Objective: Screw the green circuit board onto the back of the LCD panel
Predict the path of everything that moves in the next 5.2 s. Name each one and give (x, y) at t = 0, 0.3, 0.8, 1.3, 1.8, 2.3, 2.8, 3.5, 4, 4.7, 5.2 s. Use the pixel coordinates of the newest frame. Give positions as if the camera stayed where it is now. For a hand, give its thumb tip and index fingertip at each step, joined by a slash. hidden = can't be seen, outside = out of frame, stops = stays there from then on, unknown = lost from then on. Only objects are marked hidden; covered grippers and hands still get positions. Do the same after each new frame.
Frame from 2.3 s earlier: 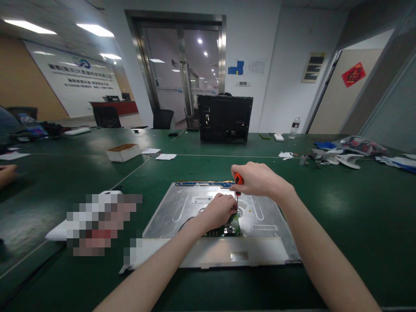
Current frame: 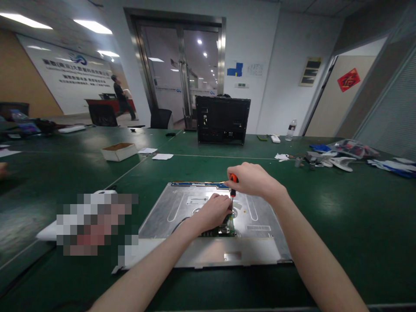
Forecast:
orange and black screwdriver: (233, 189) (232, 189) (234, 189) (233, 189) (234, 190) (234, 189) (234, 190) (234, 189) (233, 189) (236, 188) (239, 183)
left hand: (230, 211)/(229, 212) (230, 211)/(229, 213) (230, 212)/(229, 213) (229, 212)/(230, 213) (230, 212)/(229, 213) (230, 212)/(230, 213) (230, 213)/(230, 214) (230, 211)/(229, 213) (231, 211)/(229, 213) (230, 214)/(230, 213) (205, 191)/(207, 193)
right hand: (227, 183)/(233, 183) (226, 184)/(232, 182) (230, 185)/(232, 181) (235, 189)/(231, 183) (234, 189)/(232, 183) (232, 189)/(233, 183) (232, 188)/(234, 184) (232, 188)/(234, 184) (233, 186)/(233, 183) (235, 183)/(237, 181) (238, 181)/(241, 177)

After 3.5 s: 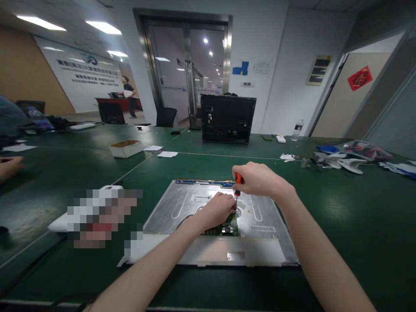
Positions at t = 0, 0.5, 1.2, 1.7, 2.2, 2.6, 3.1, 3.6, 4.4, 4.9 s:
orange and black screwdriver: (238, 188) (238, 187) (240, 186) (244, 182) (243, 182) (248, 181) (269, 197) (274, 206) (266, 203) (253, 207)
left hand: (234, 210)/(233, 212) (234, 210)/(233, 212) (233, 213)/(233, 211) (209, 188)/(210, 191) (208, 200)/(209, 202) (224, 222)/(231, 228) (233, 230)/(238, 235) (234, 232)/(240, 237) (230, 237)/(237, 233) (228, 252)/(238, 240)
right hand: (236, 187)/(238, 182) (237, 185)/(238, 182) (239, 182)/(241, 180) (242, 179)/(246, 176) (242, 179)/(245, 175) (248, 177)/(250, 174) (269, 190)/(275, 190) (278, 199)/(282, 202) (264, 195)/(271, 194) (245, 198)/(251, 205)

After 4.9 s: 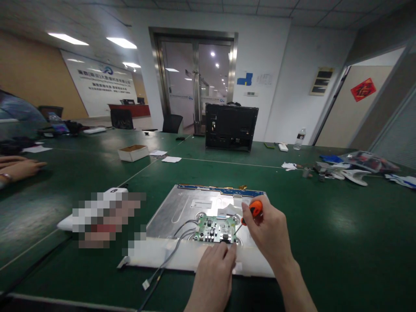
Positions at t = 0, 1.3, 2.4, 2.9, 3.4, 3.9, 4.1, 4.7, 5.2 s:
orange and black screwdriver: (252, 215) (249, 216) (244, 216) (245, 215) (244, 215) (242, 215) stops
right hand: (244, 205)/(250, 213) (243, 207)/(247, 215) (233, 212)/(239, 205) (241, 212)/(240, 198) (243, 217)/(238, 194) (237, 216)/(234, 194) (241, 219)/(233, 192) (241, 216)/(235, 192) (241, 217)/(236, 192)

